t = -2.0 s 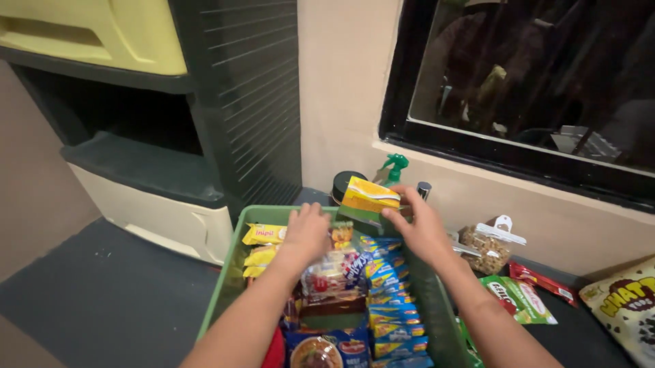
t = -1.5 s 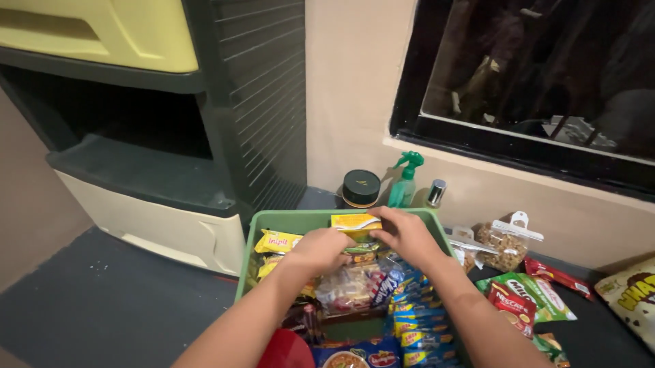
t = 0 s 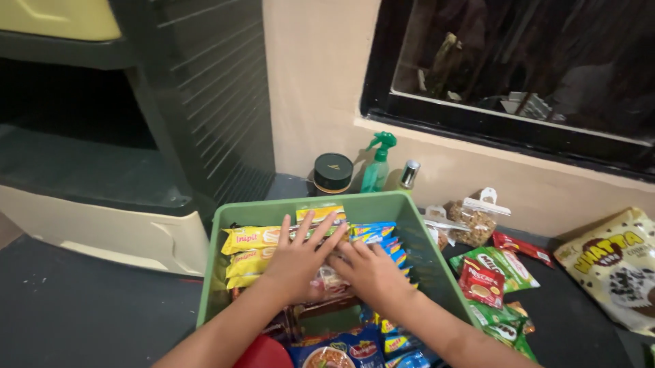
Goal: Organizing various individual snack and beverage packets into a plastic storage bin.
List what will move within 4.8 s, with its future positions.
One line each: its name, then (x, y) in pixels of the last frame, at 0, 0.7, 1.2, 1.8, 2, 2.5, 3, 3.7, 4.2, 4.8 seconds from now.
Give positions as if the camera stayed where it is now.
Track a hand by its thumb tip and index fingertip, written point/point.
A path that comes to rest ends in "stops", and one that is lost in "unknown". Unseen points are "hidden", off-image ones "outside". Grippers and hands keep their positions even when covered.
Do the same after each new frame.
red Nescafe sachet: (481, 283) (481, 283) (484, 283) (487, 283) (511, 280) (517, 288) (508, 291) (519, 295) stops
long red snack bar: (523, 248) (523, 248) (523, 248) (523, 248) (523, 248) (523, 248) (516, 250) (546, 253) (520, 249) (407, 242)
green Milo sachet: (495, 266) (495, 266) (495, 266) (495, 266) (495, 266) (495, 266) (495, 266) (516, 278) (495, 272) (471, 266)
left hand: (326, 298)/(343, 225) (447, 283)/(423, 193) (534, 308)/(511, 281) (488, 317)/(457, 271) (490, 318)/(466, 271) (523, 298)/(492, 256) (493, 281)/(480, 264) (513, 271)/(489, 249) (530, 251)/(519, 247) (415, 266)/(407, 240)
right hand: (352, 280)/(329, 255) (482, 235)/(472, 217) (499, 287)/(495, 287) (484, 291)/(486, 295) (517, 291)/(518, 293) (524, 294)/(518, 298) (533, 278)/(534, 250) (551, 269)/(546, 261) (550, 288)/(530, 285) (429, 236)/(417, 229)

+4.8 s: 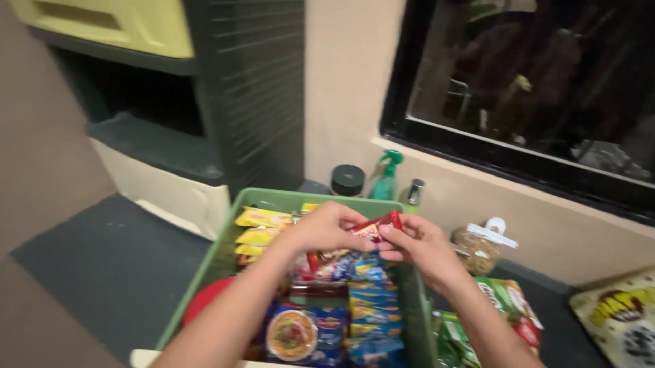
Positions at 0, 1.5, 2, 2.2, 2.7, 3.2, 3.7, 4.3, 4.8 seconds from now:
long red snack bar: (370, 230) (264, 200) (256, 200) stops
green Milo sachet: hidden hidden hidden hidden hidden (448, 329) (454, 331) (475, 275) (375, 194)
left hand: (369, 247)/(371, 229) (259, 216)/(252, 191) (341, 213)/(333, 182) (416, 261)/(411, 235) (456, 329)/(455, 319) (433, 325)/(438, 316) (437, 320)/(444, 316) (482, 266)/(480, 257) (375, 191)/(372, 180)
right hand: (389, 228)/(384, 222) (268, 190)/(273, 190) (391, 197)/(393, 194) (441, 259)/(440, 255) (444, 334)/(453, 315) (463, 333)/(455, 322) (473, 340)/(470, 335) (506, 274)/(505, 264) (393, 187)/(393, 178)

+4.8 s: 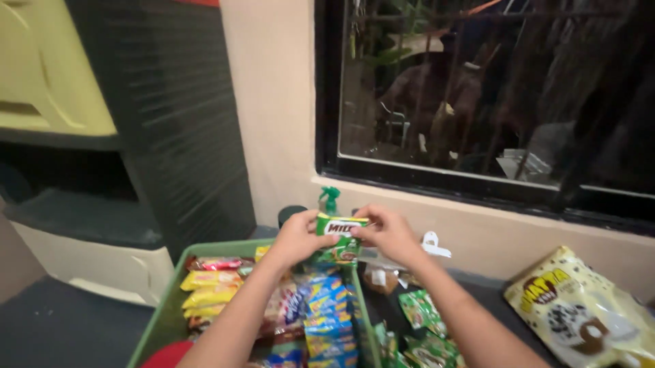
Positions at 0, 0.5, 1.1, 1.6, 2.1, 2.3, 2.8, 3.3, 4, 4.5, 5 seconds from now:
green Milo sachet: (339, 238) (315, 246) (318, 256) (319, 255) (323, 261) (323, 261) (323, 261) (323, 261) hidden hidden hidden
green Milo sachet: hidden hidden hidden hidden (433, 358) (433, 358) (451, 367) (440, 288) (310, 242) (318, 259) (319, 261)
left hand: (337, 237)/(332, 226) (304, 234)/(305, 225) (304, 245)/(304, 239) (308, 243)/(308, 227) (413, 295)/(412, 292) (423, 342)/(422, 330) outside/(429, 348) (443, 262)/(433, 249) (308, 244)/(302, 235) (306, 266)/(307, 255) (302, 253)/(306, 247)
right hand: (354, 231)/(353, 221) (327, 226)/(326, 223) (326, 232)/(323, 230) (340, 232)/(337, 223) (425, 292)/(426, 287) (443, 338)/(440, 334) (451, 359)/(450, 339) (439, 279)/(436, 269) (319, 238)/(320, 232) (325, 253)/(323, 242) (329, 251)/(326, 244)

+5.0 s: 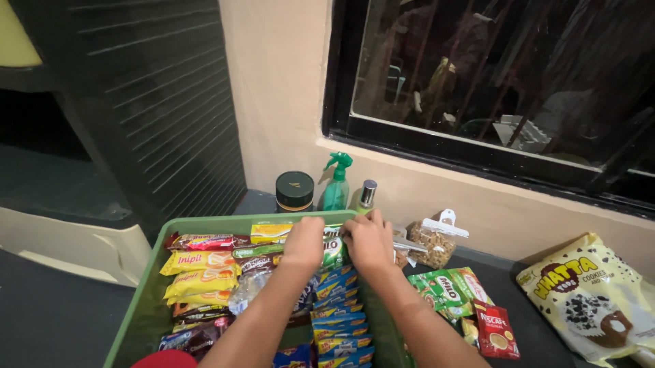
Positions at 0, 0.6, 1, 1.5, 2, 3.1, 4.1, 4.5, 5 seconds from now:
green Milo sachet: (332, 247) (333, 255) (334, 260) (334, 260) (334, 260) hidden hidden hidden hidden
green Milo sachet: (442, 292) (442, 292) (442, 292) (458, 300) (462, 299) (341, 257) (338, 264) (348, 269) (348, 269)
left hand: (313, 238)/(318, 231) (377, 229)/(369, 208) (454, 289)/(455, 283) (459, 308)/(445, 287) (461, 291)/(456, 281) (334, 258)/(330, 247) (318, 266)/(319, 243) (442, 278)/(438, 262) (457, 310)/(434, 295)
right hand: (347, 241)/(344, 233) (419, 227)/(419, 219) (480, 291)/(478, 293) (458, 311)/(469, 309) (474, 303)/(477, 302) (363, 240)/(358, 233) (367, 241)/(368, 227) (448, 268)/(449, 264) (481, 326)/(473, 308)

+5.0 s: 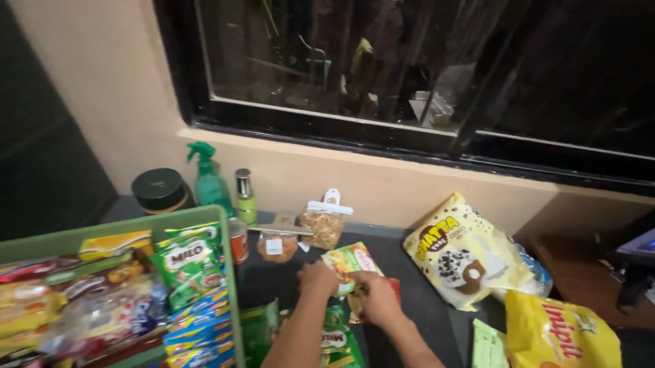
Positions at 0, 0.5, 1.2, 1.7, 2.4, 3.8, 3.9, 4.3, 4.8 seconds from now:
green Milo sachet: hidden (331, 285) (250, 222) (190, 258) (200, 271) (193, 286) (193, 286) hidden hidden
green Milo sachet: (335, 335) (335, 335) (335, 335) hidden hidden (340, 300) (336, 293) (296, 243) (183, 255)
left hand: (340, 279)/(321, 268) (330, 277)/(328, 276) (217, 222)/(221, 219) (163, 296)/(148, 272) (172, 279)/(147, 241) (344, 299)/(341, 265) (345, 285)/(347, 259) (291, 231)/(279, 200) (164, 262)/(170, 241)
right hand: (358, 290)/(352, 275) (353, 279)/(350, 269) (251, 219)/(258, 198) (177, 260)/(166, 247) (192, 262)/(183, 243) (347, 305)/(361, 260) (347, 300)/(349, 248) (302, 250)/(300, 234) (185, 262)/(193, 234)

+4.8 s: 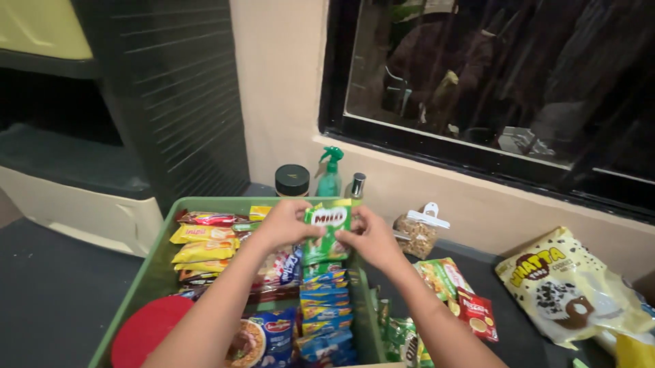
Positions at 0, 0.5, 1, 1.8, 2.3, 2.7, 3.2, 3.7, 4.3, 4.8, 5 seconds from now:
green Milo sachet: (327, 231) (328, 248) (330, 252) (340, 259) stops
green Milo sachet: (405, 342) (405, 342) (405, 342) (405, 342) (435, 340) (460, 338) (490, 331) (521, 330) stops
green Milo sachet: hidden hidden hidden hidden hidden hidden outside (420, 366) (439, 357) (464, 300) (464, 297)
left hand: (325, 230)/(325, 217) (323, 254)/(322, 235) (324, 248)/(321, 236) (432, 282)/(429, 267) (437, 337)/(416, 305) outside/(415, 315) (482, 356)/(470, 297) (443, 296)/(432, 284) (408, 305)/(400, 287) (443, 289)/(415, 282) (442, 290)/(412, 279)
right hand: (338, 234)/(342, 215) (340, 248)/(339, 229) (349, 244)/(345, 222) (435, 273)/(432, 271) (447, 335)/(453, 336) (434, 325)/(439, 333) (472, 317)/(471, 323) (395, 355)/(390, 324) (433, 339)/(436, 335) (478, 292)/(470, 291) (478, 296)/(471, 292)

